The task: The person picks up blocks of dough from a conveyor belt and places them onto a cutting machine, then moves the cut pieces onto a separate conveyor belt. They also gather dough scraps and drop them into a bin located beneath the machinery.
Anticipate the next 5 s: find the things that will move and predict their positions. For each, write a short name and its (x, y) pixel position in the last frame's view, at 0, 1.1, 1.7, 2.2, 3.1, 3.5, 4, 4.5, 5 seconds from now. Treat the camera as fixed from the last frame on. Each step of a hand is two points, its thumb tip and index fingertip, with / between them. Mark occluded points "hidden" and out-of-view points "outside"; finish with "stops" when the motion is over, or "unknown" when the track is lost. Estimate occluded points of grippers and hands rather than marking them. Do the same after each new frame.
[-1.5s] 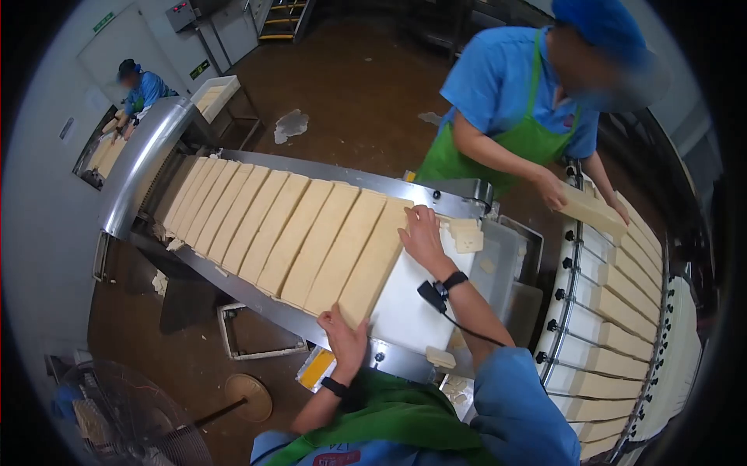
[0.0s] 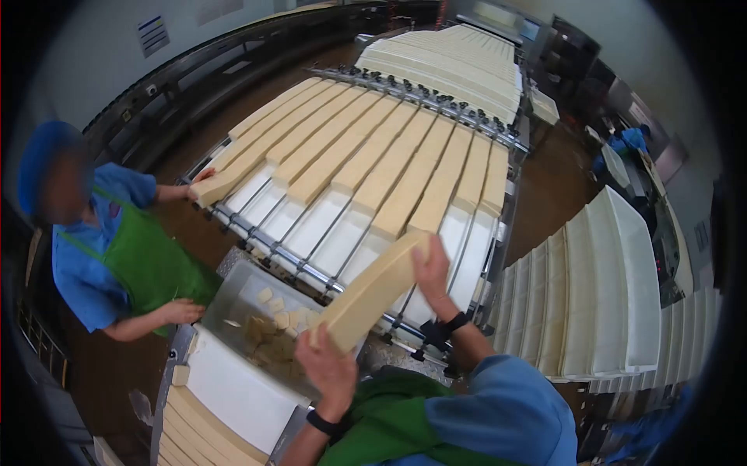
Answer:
long dough block: (371, 291) (451, 217) (453, 227) stops
long dough block: (215, 429) (215, 429) (231, 406) (239, 397) (294, 346) (460, 285) (466, 267) (479, 246) (478, 241)
small dough scrap: hidden hidden hidden hidden hidden hidden hidden (474, 283) (428, 290)
left hand: (348, 350)/(320, 325) (335, 317)/(323, 293) (262, 447)/(243, 460) (263, 437)/(243, 447) (282, 404)/(253, 395) (450, 341)/(435, 307) (466, 312)/(448, 295) (471, 292)/(477, 273) (417, 301)/(423, 286)
right hand: (414, 247)/(422, 236) (430, 289)/(429, 256) (189, 398)/(176, 388) (191, 391)/(184, 376) (290, 326)/(297, 299) (491, 233)/(495, 226) (485, 211)/(488, 208) (504, 202)/(508, 197) (465, 283)/(471, 247)

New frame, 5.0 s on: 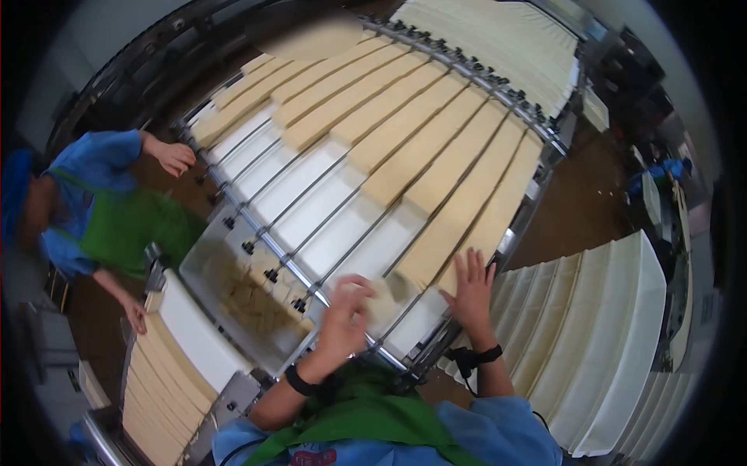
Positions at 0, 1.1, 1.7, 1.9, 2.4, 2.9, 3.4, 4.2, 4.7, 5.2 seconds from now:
long dough block: (479, 242) hidden hidden hidden (502, 228) (502, 228) (502, 228) hidden hidden hidden
long dough block: hidden (153, 381) (164, 368) (171, 355) (185, 342) (263, 193) (293, 162) (300, 160) stops
long dough block: hidden (164, 391) (164, 391) (164, 391) (164, 391) (164, 391) (164, 391) (164, 391) (164, 385) (164, 373)
left hand: (363, 310)/(372, 297) (198, 403)/(184, 411) (199, 396)/(181, 398) (196, 388)/(173, 385) (203, 375)/(179, 368) (252, 241)/(227, 210) (268, 207)/(246, 191) (174, 372)/(165, 369) (191, 409)/(177, 420) (192, 401)/(172, 402)
right hand: (442, 292)/(460, 254) (153, 355)/(140, 341) (160, 334)/(158, 318) (172, 311)/(175, 290) (198, 317)/(205, 291) (300, 155)/(316, 137) (265, 205)/(271, 173) (170, 319)/(152, 307) (144, 360)/(136, 347) (154, 340)/(156, 325)

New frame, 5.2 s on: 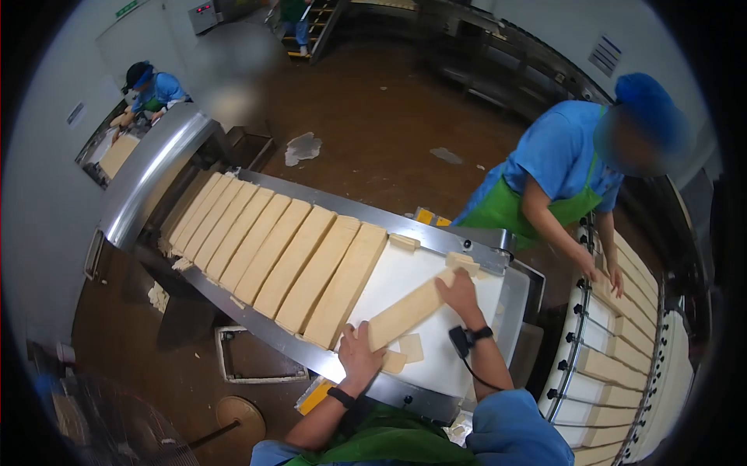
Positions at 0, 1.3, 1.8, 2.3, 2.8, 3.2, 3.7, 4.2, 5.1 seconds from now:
long dough block: (409, 310) (589, 389) (597, 392) stops
long dough block: (317, 274) (317, 274) (317, 274) (317, 274) (351, 284) (354, 287) (423, 319) (549, 387) (581, 411)
left hand: (382, 350)/(365, 322) (580, 385)/(587, 363) (572, 381)/(585, 368) (434, 341)/(429, 326) (339, 336)/(311, 317) (349, 335)/(320, 314) (380, 341)/(372, 308) (507, 387)/(525, 365) (563, 403)/(577, 390)
right hand: (436, 281)/(450, 275) (593, 390)/(603, 393) (571, 386)/(589, 375) (555, 353)/(568, 338) (374, 253)/(380, 234) (374, 251)/(388, 240) (451, 308)/(468, 305) (570, 394)/(578, 396) (558, 412)/(578, 400)

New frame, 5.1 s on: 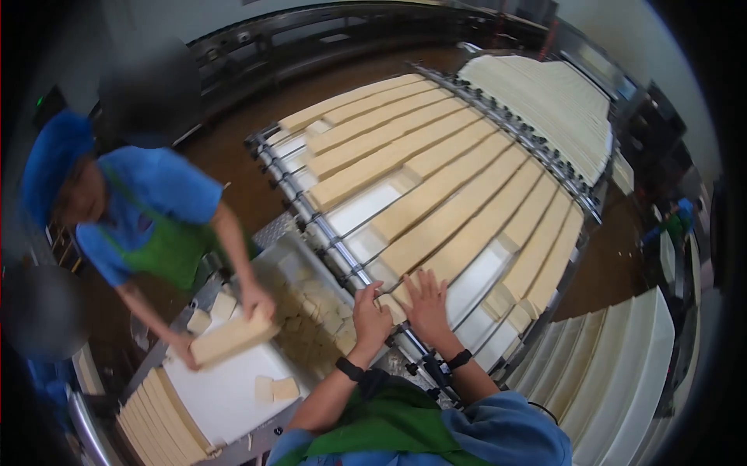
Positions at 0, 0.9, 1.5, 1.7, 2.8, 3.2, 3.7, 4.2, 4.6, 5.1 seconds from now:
long dough block: hidden (169, 413) (177, 411) (185, 396) (437, 327) (496, 277) (487, 281) (474, 288) stops
long dough block: (142, 432) (142, 432) (142, 432) (142, 432) (142, 432) (142, 432) (142, 432) (142, 432) (165, 416) (164, 415)
left hand: (384, 306)/(380, 283) (207, 440)/(193, 448) (207, 431)/(190, 435) (212, 425)/(192, 421) (405, 370)/(393, 338) (463, 316)/(465, 288) (436, 331)/(449, 304) (237, 404)/(214, 398) (211, 439)/(195, 444) (213, 432)/(194, 437)
right hand: (403, 307)/(408, 276) (171, 391)/(157, 377) (169, 377)/(168, 362) (191, 362)/(192, 344) (479, 275)/(489, 269) (485, 264)/(503, 251) (451, 309)/(463, 279) (283, 363)/(271, 340) (169, 385)/(160, 371) (170, 380)/(164, 367)

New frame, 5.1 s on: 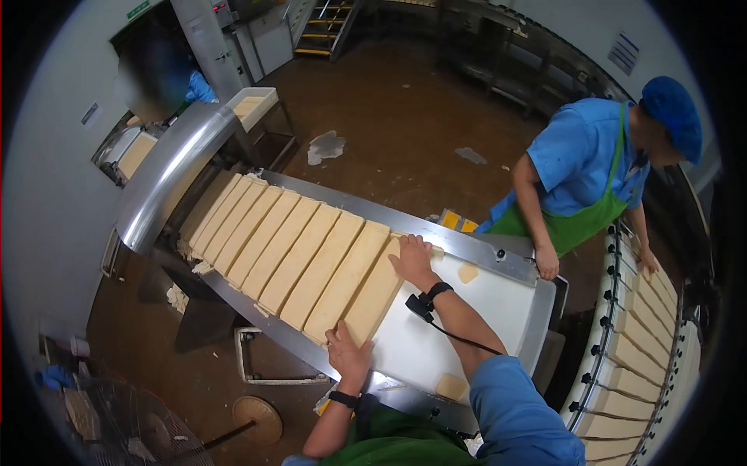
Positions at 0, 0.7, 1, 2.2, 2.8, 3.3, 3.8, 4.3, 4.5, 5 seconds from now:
long dough block: (375, 291) (420, 327) (473, 363) (490, 362) (518, 378) (549, 448) (545, 458) (544, 459) (546, 460) (558, 462)
left hand: (370, 344)/(342, 323) (409, 364)/(413, 332) (471, 393)/(489, 372) (500, 421)/(513, 384) (506, 414)/(522, 381) outside/(573, 455) outside outside outside outside/(575, 460)
right hand: (391, 258)/(402, 244) (486, 346)/(504, 342) (543, 406)/(561, 404) (626, 412)/(619, 404) (582, 446)/(608, 433) outside outside (588, 463)/(588, 461) (590, 465)/(590, 465) outside

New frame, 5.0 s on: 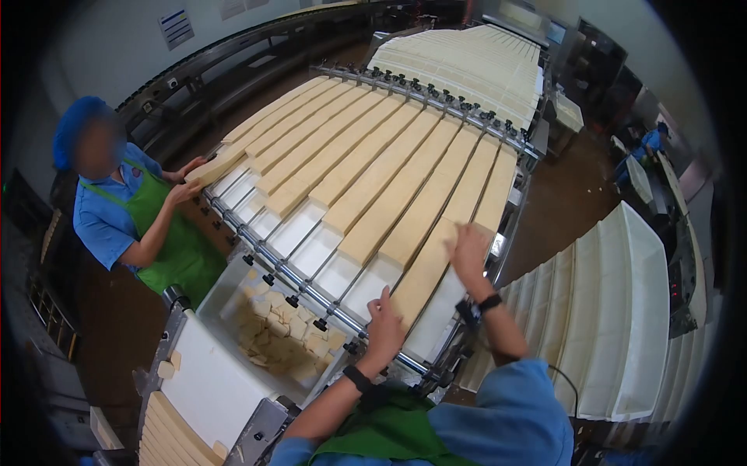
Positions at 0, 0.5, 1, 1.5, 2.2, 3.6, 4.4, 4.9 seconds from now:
long dough block: (423, 277) (423, 276) hidden hidden hidden (431, 260) stops
long dough block: (131, 448) (131, 448) (131, 448) (138, 444) (135, 432) (461, 290) (489, 245) (498, 243)
left hand: (400, 320)/(385, 289) (374, 331)/(366, 292) (210, 415)/(193, 410) (213, 448)/(200, 458) (213, 438)/(192, 440) (430, 358)/(413, 324) (437, 328)/(440, 301) (414, 332)/(427, 311)
right hand: (446, 244)/(457, 224) (392, 321)/(397, 287) (393, 316)/(393, 279) (173, 405)/(159, 396) (179, 376)/(177, 360) (476, 238)/(477, 239) (490, 231)/(496, 213) (435, 320)/(445, 286)

